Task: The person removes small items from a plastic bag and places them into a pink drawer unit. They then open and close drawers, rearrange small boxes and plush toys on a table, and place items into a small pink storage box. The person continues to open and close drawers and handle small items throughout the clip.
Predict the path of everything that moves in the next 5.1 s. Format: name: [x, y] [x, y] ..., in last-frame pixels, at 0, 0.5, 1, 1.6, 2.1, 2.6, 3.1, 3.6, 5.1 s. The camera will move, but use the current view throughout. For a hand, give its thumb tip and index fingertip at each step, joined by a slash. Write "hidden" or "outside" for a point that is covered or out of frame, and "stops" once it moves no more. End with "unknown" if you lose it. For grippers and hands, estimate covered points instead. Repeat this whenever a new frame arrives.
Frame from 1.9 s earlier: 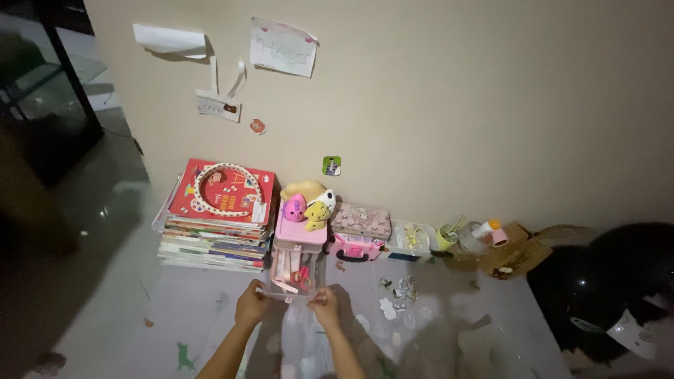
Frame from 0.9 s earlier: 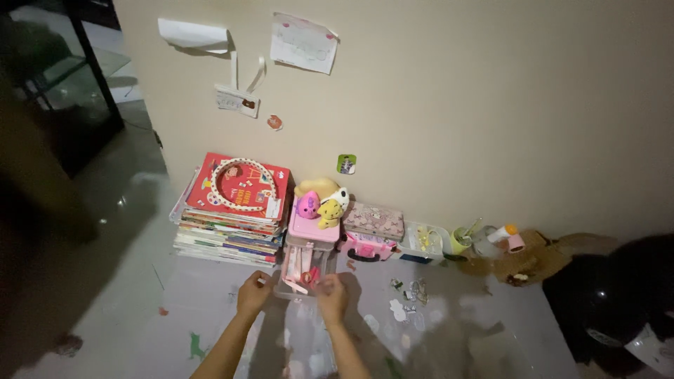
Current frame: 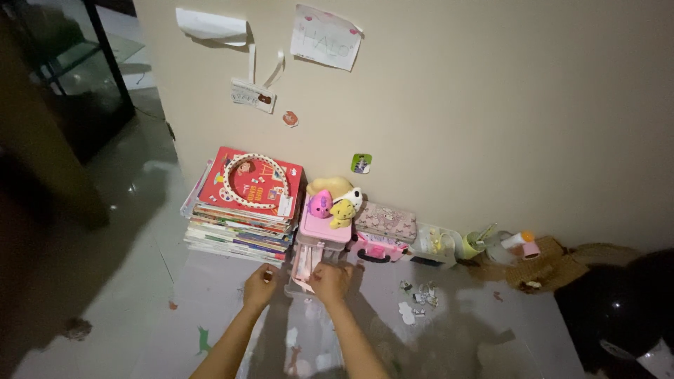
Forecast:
left hand: [276, 275]/[277, 273] [279, 275]/[281, 277] [282, 278]/[279, 285] [295, 299]/[286, 285] [290, 293]/[283, 286] [292, 285]/[291, 272] [291, 291]/[288, 269] [297, 299]/[278, 258] [300, 300]/[280, 273]
right hand: [309, 278]/[314, 275] [311, 284]/[310, 283] [318, 285]/[311, 286] [312, 283]/[312, 283] [328, 283]/[339, 282] [324, 293]/[322, 280] [329, 287]/[335, 280] [317, 280]/[334, 266] [314, 300]/[321, 288]

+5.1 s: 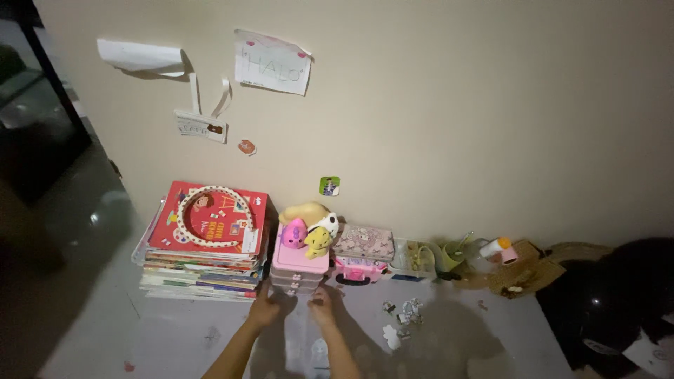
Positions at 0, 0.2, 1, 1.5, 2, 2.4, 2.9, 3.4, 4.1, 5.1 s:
slim spray bottle: hidden hidden [310, 282] [310, 282] [308, 282] [309, 294] [307, 287] [257, 284] stops
white lotion bottle with blue label: hidden hidden [289, 280] [289, 280] [289, 280] [289, 280] [289, 280] [295, 278] [304, 298] [318, 297]
left hand: [292, 302]/[271, 277] [290, 307]/[270, 277] [278, 302]/[272, 292] [278, 296]/[270, 299] [272, 294]/[270, 292] [271, 291]/[270, 295] [292, 291]/[299, 288] [262, 289]/[258, 285] [263, 286]/[255, 278] [262, 288]/[257, 288]
right hand: [307, 301]/[313, 288] [306, 308]/[309, 291] [316, 308]/[322, 304] [328, 299]/[326, 299] [298, 298]/[316, 276] [310, 293]/[315, 294] [322, 299]/[320, 288] [289, 289]/[305, 281] [305, 297]/[306, 300] [322, 298]/[325, 307]

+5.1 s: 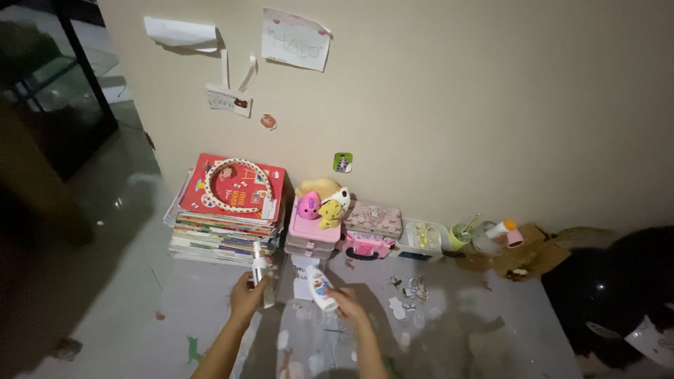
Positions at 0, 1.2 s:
right hand: [325, 291]/[328, 300] [294, 284]/[293, 281]

